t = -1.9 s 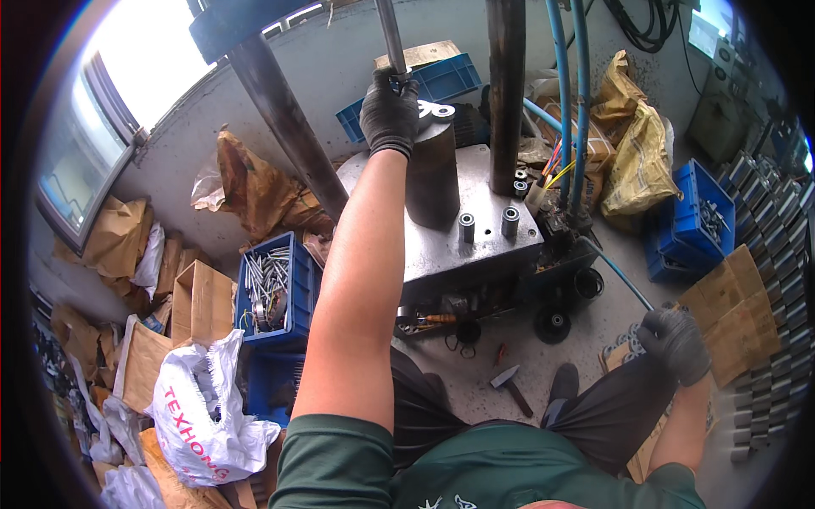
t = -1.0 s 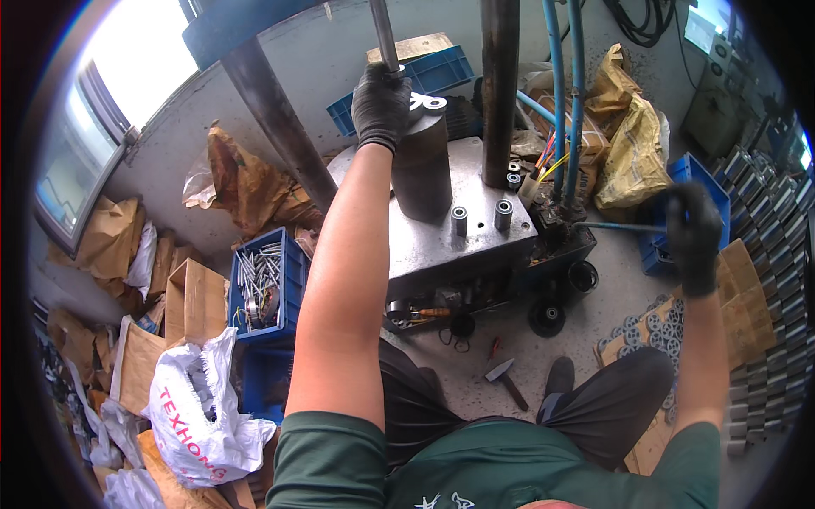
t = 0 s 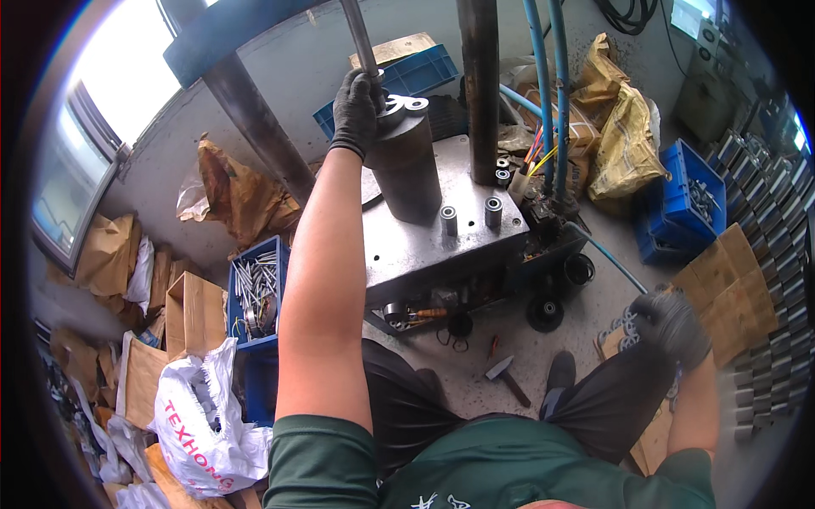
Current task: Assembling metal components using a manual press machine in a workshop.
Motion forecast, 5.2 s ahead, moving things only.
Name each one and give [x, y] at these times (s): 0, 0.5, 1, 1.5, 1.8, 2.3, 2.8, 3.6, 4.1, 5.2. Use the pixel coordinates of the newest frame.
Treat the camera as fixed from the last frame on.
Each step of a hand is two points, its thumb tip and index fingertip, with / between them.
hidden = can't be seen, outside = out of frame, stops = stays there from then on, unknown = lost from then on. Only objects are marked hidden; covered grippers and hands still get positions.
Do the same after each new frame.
blue press lever with ball knob: [614, 262] [617, 261] [620, 258] [619, 255] [618, 256] [618, 256] [623, 231] [630, 180] [630, 178] [643, 250]
steel shaft with gear wheel: [368, 60] [371, 61] [371, 63] [371, 63] [370, 65] [370, 64] [372, 63] [357, 76] [349, 78] [377, 69]
left hand: [369, 74]/[380, 75] [379, 77]/[384, 77] [380, 82]/[387, 81] [379, 84]/[388, 80] [379, 85]/[387, 81] [380, 83]/[387, 80] [390, 78]/[391, 82] [347, 93]/[350, 84] [346, 93]/[349, 80] [372, 77]/[372, 78]
right hand: [643, 318]/[641, 311] [645, 321]/[645, 313] [648, 312]/[644, 297] [648, 311]/[642, 299] [647, 309]/[641, 298] [650, 306]/[643, 292] [667, 219]/[664, 205] [631, 98]/[640, 104] [635, 107]/[645, 109] [503, 248]/[496, 229]

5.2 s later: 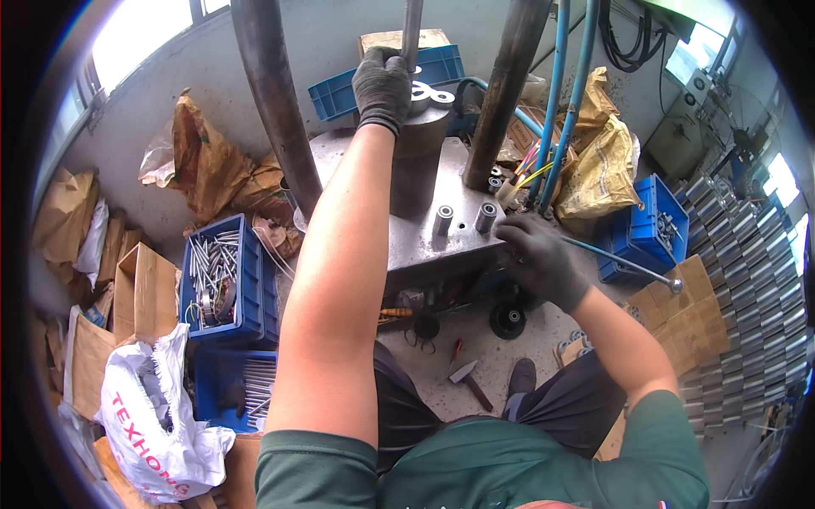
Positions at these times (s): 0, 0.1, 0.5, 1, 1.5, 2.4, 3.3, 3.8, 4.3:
blue press lever with ball knob: [618, 260] [618, 260] [618, 260] [618, 260] [618, 260] [618, 260] [618, 260] [621, 247] [611, 205]
steel shaft with gear wheel: [410, 51] [428, 44] [422, 47] [418, 52] [419, 54] [346, 65] [382, 37] [394, 30] [397, 30]
small ball bearing: [489, 209] [484, 210] [463, 216] [452, 89] [446, 90] [435, 91] [439, 96] stops
left hand: [404, 57]/[401, 58] [424, 55]/[416, 58] [427, 75]/[412, 60] [428, 75]/[411, 65] [430, 78]/[416, 68] [383, 49]/[354, 43] [416, 45]/[406, 42] [419, 40]/[406, 38] [420, 36]/[408, 33]
right hand: [509, 253]/[505, 233] [480, 237]/[475, 220] [454, 219]/[455, 212] [452, 97]/[450, 83] [437, 97]/[438, 84] [427, 97]/[440, 74] [525, 212]/[518, 194] [650, 240]/[652, 235] [638, 141]/[638, 132]

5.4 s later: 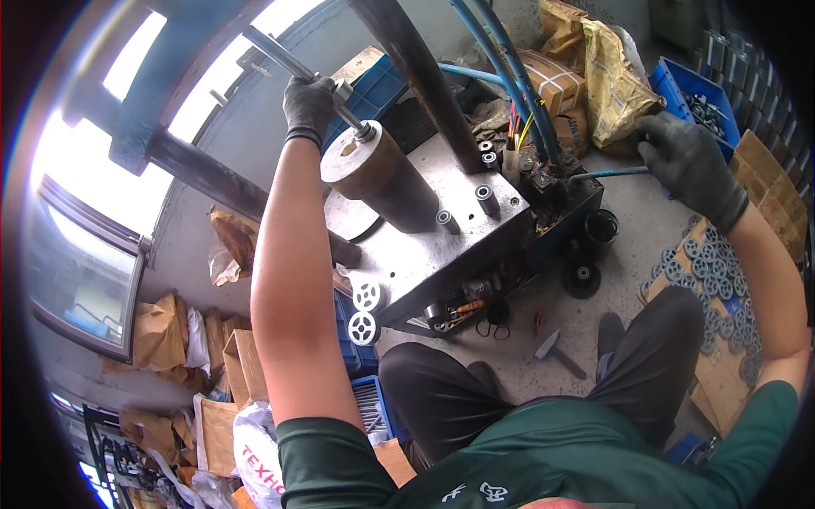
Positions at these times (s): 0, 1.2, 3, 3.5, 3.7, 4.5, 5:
blue press lever with ball knob: [614, 172] [623, 214] [614, 182] [615, 204] stops
right hand: [648, 142]/[645, 127] [671, 280]/[665, 275] [650, 156]/[632, 142] [664, 260]/[655, 247] [665, 260]/[655, 243] [664, 257]/[655, 245] [663, 253]/[653, 241]

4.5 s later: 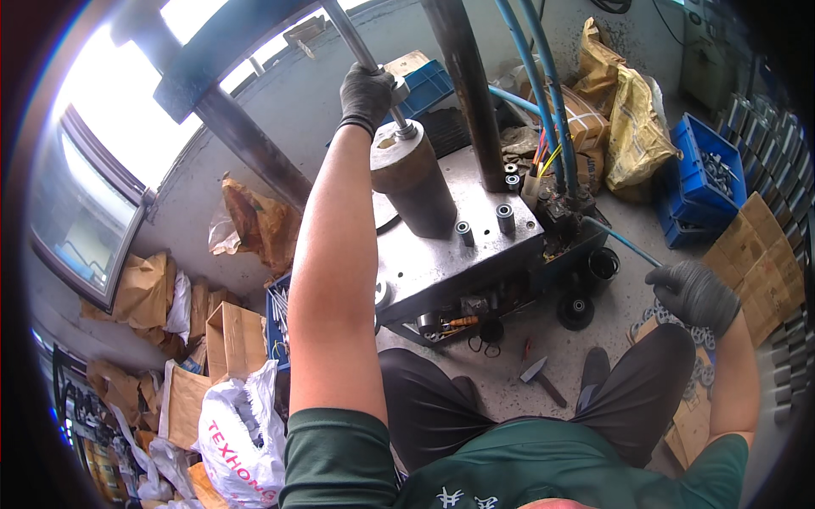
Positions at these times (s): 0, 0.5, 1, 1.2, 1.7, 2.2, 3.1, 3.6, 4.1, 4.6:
blue press lever with ball knob: [624, 241] [621, 240] [626, 176] [613, 164] [629, 198] [644, 232] stops
steel shaft with gear wheel: [371, 67] [370, 70] [373, 66] [361, 70] [422, 218] [456, 263] [476, 306] [543, 311] [750, 434] outside
small ball bearing: [406, 130] [406, 130] [406, 130] [406, 130] [461, 218] [505, 297] hidden hidden hidden hidden
left hand: [388, 75]/[380, 74] [387, 75]/[380, 75] [388, 73]/[380, 73] [382, 74]/[374, 74] [437, 173]/[427, 160] [447, 250]/[461, 243] [458, 271]/[482, 286] [521, 316]/[529, 302] [554, 337]/[566, 326] [546, 355]/[562, 345]
right hand: [661, 294]/[654, 282] [661, 290]/[653, 278] [638, 88]/[633, 79] [619, 78]/[614, 69] [657, 142]/[654, 130] [588, 308]/[580, 294] [527, 319]/[528, 309] [553, 315]/[550, 309] [755, 441]/[751, 429] outside

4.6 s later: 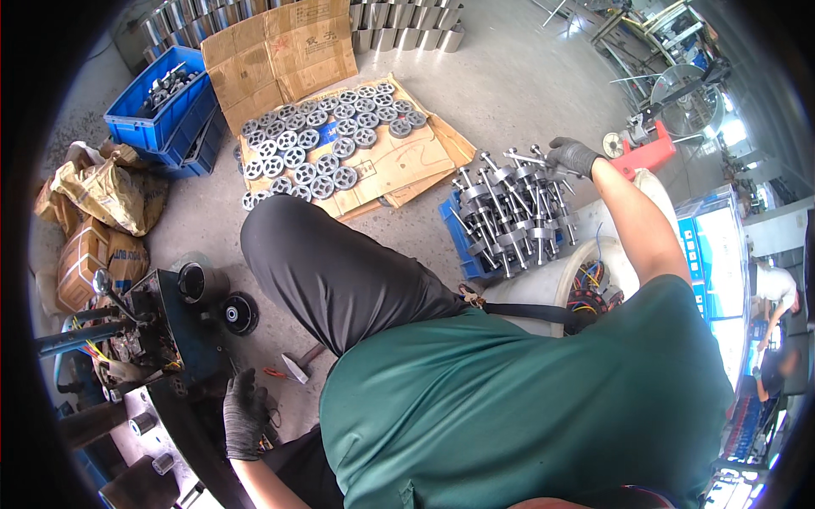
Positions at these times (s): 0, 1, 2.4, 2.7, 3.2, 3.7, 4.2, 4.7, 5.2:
left hand: [260, 395]/[252, 373] [258, 404]/[242, 388] [260, 415]/[249, 412] [262, 414]/[252, 409] [248, 416]/[235, 411] outside [437, 464]/[438, 461] [438, 391]/[435, 389] [425, 404]/[422, 399]
right hand: [546, 159]/[546, 153] [396, 138]/[384, 130] unknown

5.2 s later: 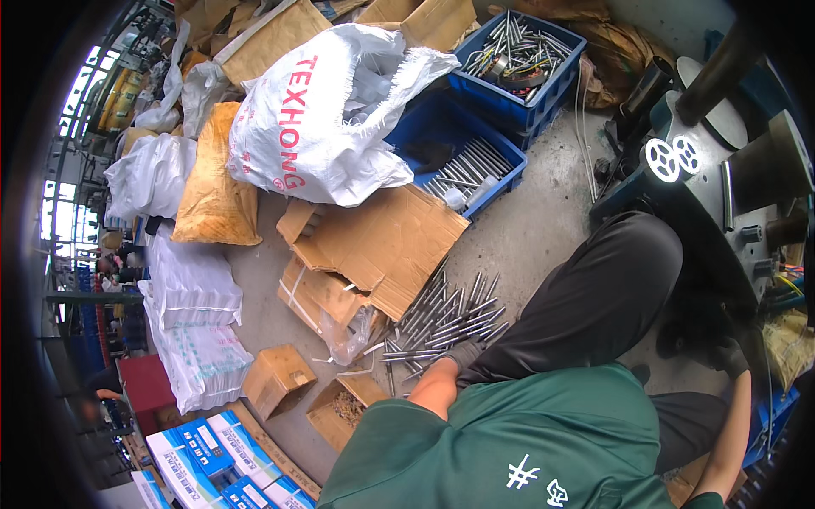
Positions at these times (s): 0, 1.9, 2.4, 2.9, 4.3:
left hand: [484, 356]/[486, 354] [460, 360]/[461, 355] [545, 211]/[543, 196] unknown
right hand: [715, 349]/[714, 343] [712, 352]/[709, 340] [728, 308]/[732, 276] [752, 272]/[759, 254] [755, 267]/[761, 264]

